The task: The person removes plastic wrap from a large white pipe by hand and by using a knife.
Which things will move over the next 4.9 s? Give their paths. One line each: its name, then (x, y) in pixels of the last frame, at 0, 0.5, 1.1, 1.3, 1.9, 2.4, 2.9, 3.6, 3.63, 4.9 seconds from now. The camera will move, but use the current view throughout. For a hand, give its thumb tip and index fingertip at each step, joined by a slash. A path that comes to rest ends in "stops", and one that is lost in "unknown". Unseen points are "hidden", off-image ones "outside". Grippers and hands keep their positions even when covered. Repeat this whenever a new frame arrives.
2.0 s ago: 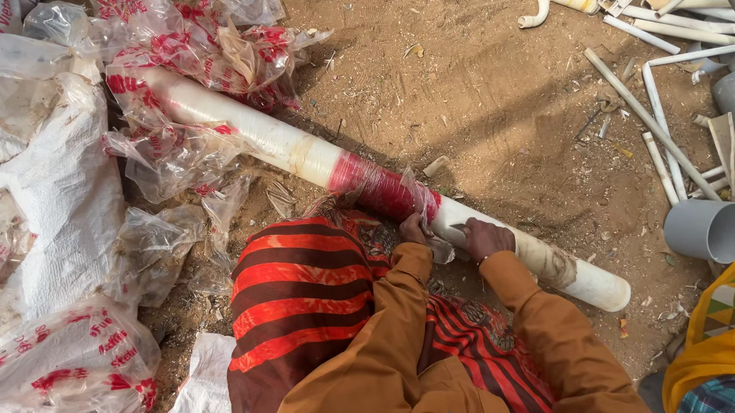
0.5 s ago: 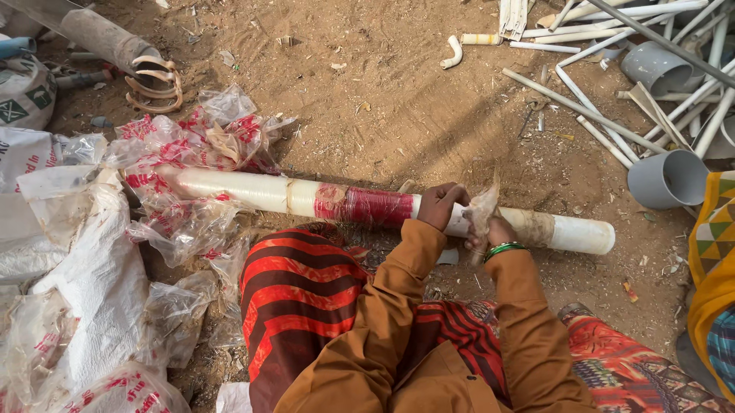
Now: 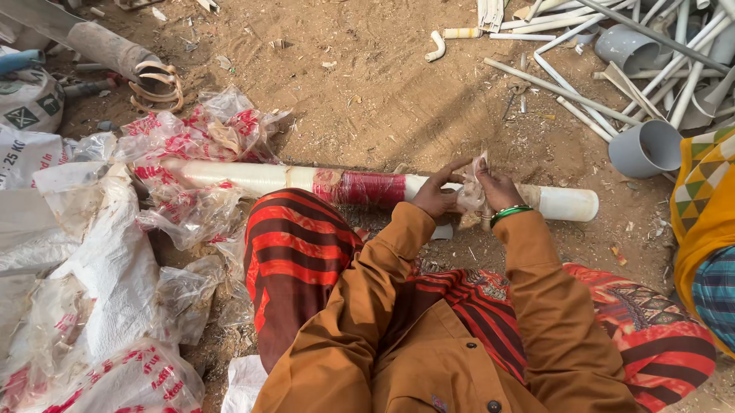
large white pipe with red band: (373, 189) (373, 189) (373, 189) (373, 189) (386, 174) (382, 165) (384, 169) (383, 162) (383, 161) (373, 155)
knife with wooden handle: hidden (451, 195) (466, 171) (456, 195) (408, 165) (395, 153) (398, 174) (373, 156) (370, 155) (341, 173)
small scrap of clear plastic wrap: (471, 193) (434, 181) hidden hidden hidden hidden hidden hidden hidden hidden
left hand: (460, 199)/(462, 168) (401, 176)/(389, 153) (183, 198)/(181, 194) (249, 198)/(241, 183) (331, 145)/(334, 141) (344, 143)/(335, 145) (341, 150)/(338, 152) (341, 139)/(338, 143) (341, 138)/(338, 143) (281, 125)/(286, 132)
right hand: (478, 162)/(475, 173) (441, 154)/(438, 157) (446, 183)/(452, 175) (442, 204)/(452, 190) (400, 171)/(410, 147) (386, 164)/(397, 138) (392, 184)/(401, 161) (376, 158)/(376, 154) (372, 156)/(371, 152) (344, 172)/(345, 167)

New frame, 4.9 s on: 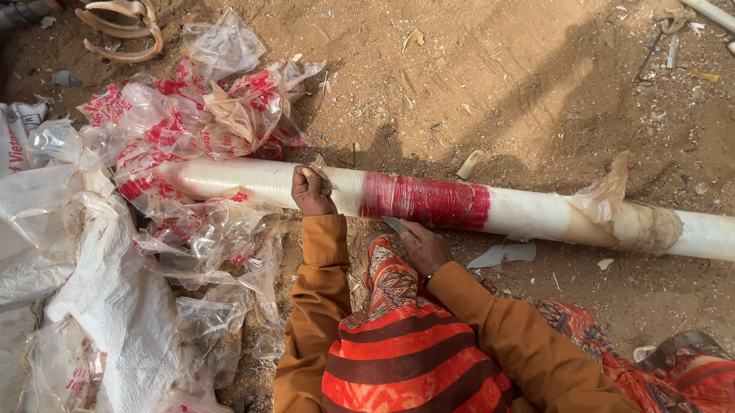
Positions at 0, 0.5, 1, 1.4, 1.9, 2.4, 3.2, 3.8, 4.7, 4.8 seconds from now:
large white pipe with red band: (446, 203) (445, 201) (441, 195) (438, 192) (437, 183) (428, 180) (434, 174) (444, 166) stops
knife with wooden handle: (399, 227) (497, 197) (491, 182) (495, 182) (493, 154) (459, 161) (465, 135) (491, 146) (480, 130) (477, 129)
left hand: (314, 164)/(321, 174) (265, 273)/(238, 256) (329, 169)/(322, 162) (329, 160)/(324, 159) (333, 186)/(323, 177) (284, 116)/(289, 122) (433, 186)/(441, 177) (433, 151)/(433, 149) (447, 200)/(439, 217) (444, 206)/(434, 221)
right hand: (405, 230)/(403, 215) (486, 203)/(497, 195) (476, 190)/(492, 182) (482, 178)/(493, 174) (481, 156)/(490, 152) (448, 165)/(464, 154) (451, 135)/(469, 136) (476, 139)/(490, 138) (467, 132)/(483, 115) (466, 132)/(483, 116)

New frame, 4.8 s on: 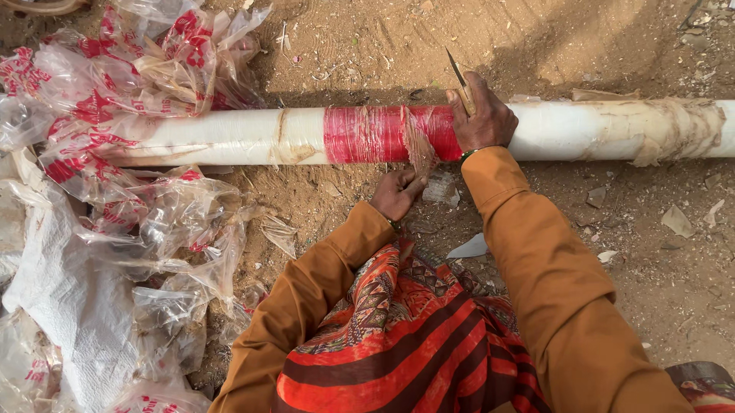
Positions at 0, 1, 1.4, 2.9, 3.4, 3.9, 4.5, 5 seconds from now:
large white pipe with red band: (420, 134) (409, 135) (404, 135) (407, 146) stops
knife with wooden handle: (463, 86) (449, 103) (446, 108) (424, 153) (404, 142) (417, 155) (417, 157) (422, 157)
left hand: (423, 178)/(412, 196) (418, 153)/(410, 150) (414, 169)/(413, 171) (419, 164)/(414, 159) (416, 165)/(417, 160) (416, 166)/(417, 162) (414, 172)/(416, 164) (413, 171)/(416, 166)
right hand: (449, 91)/(470, 70) (431, 106)/(454, 100) (423, 109)/(446, 103) (421, 153)/(431, 147) (406, 138)/(410, 145) (419, 140)/(418, 150) (419, 147)/(418, 157) (424, 142)/(427, 152)

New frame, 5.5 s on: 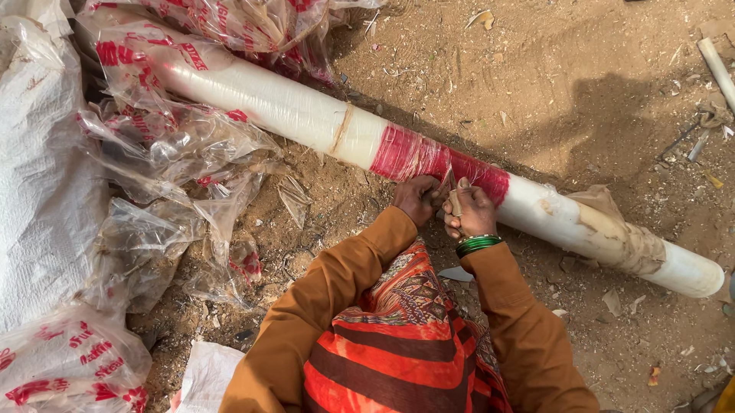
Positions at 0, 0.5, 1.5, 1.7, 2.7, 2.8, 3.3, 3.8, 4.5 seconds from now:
large white pipe with red band: (448, 169) (448, 169) (448, 169) (448, 169) (457, 165) (457, 162) (441, 161) stops
knife with wooden handle: (451, 193) (453, 194) (451, 201) (448, 188) (485, 169) (486, 167) (488, 161) (476, 171) (514, 275)
left hand: (433, 198)/(438, 196) (437, 205)/(441, 200) (437, 214)/(437, 207) (426, 214)/(430, 209) (452, 171)/(441, 164) (447, 177)/(438, 170) (419, 210)/(415, 196) (452, 197)/(447, 205) (303, 205)/(301, 218)
right hand: (463, 180)/(457, 190) (464, 177)/(460, 190) (462, 190)/(456, 207) (454, 171)/(452, 183) (462, 169)/(485, 156) (461, 168)/(484, 157) (464, 158)/(484, 153) (455, 176)/(485, 154) (495, 271)/(506, 273)

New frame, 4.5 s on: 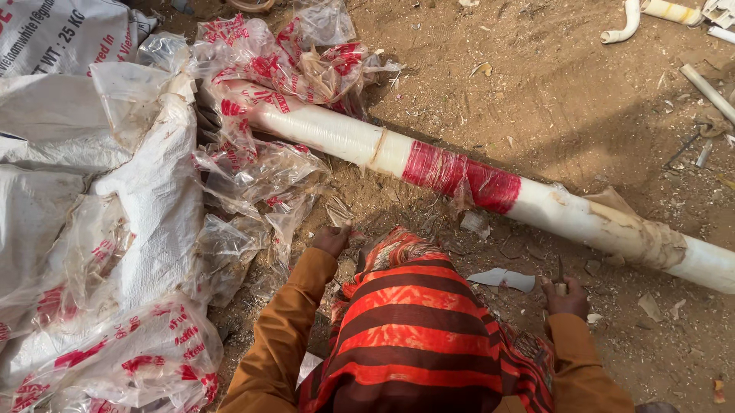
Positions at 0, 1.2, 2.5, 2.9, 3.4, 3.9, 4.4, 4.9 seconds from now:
large white pipe with red band: (469, 180) (479, 186) (479, 183) (471, 185) (467, 178) (474, 198) (471, 179) (467, 186)
knife with wooden handle: (560, 281) (587, 203) hidden (578, 227) (572, 264) (622, 265) (681, 297) (660, 317)
long strip of stained plastic wrap: (613, 212) (613, 212) (623, 213) (615, 218) (593, 247) (606, 262) (662, 263) (633, 283)
left hand: (355, 225)/(354, 238) (529, 211)/(543, 181) (540, 224)/(547, 218) (540, 209)/(558, 187) (541, 202)/(551, 188) (529, 250)/(555, 218) (542, 203)/(548, 190) (539, 258)/(559, 244)
right hand: (540, 278)/(552, 281) (583, 192)/(581, 195) (578, 209)/(574, 227) (566, 219)/(559, 224) (564, 248)/(557, 255) (616, 244)/(610, 248) (667, 279)/(663, 277) (659, 292)/(647, 295)

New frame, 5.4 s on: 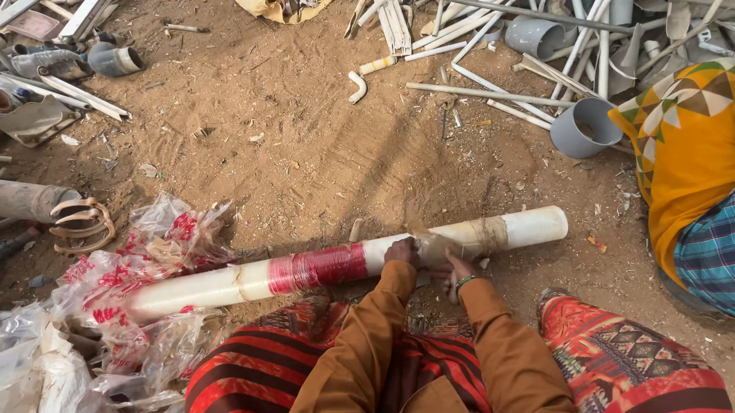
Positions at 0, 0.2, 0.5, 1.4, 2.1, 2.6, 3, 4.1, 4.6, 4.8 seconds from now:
large white pipe with red band: (342, 263) (353, 267) (350, 265) (343, 252) (342, 243) (337, 240) (338, 253) (336, 250) stops
knife with wooden handle: (452, 275) (445, 262) (438, 248) (461, 257) (466, 254) (510, 234) (509, 230) hidden (493, 245) (507, 252)
long strip of stained plastic wrap: (434, 249) (429, 249) (429, 254) (430, 249) (432, 246) (458, 225) (470, 223) (531, 218) (468, 240) (480, 247)
left hand: (418, 254)/(414, 247) (424, 268)/(420, 260) (402, 258)/(403, 244) (397, 257)/(395, 221) (398, 232)/(404, 215) (418, 239)/(419, 222) (413, 231)/(413, 226) (434, 260)/(424, 236) (427, 254)/(420, 238) (417, 245)/(407, 236)
right hand: (440, 259)/(438, 267) (419, 239)/(416, 248) (419, 245)/(422, 256) (445, 254)/(446, 266) (451, 238)/(451, 253) (504, 210)/(501, 213) (493, 212)/(487, 231) (534, 225)/(555, 221) (475, 254)/(493, 256) (489, 257)/(507, 261)

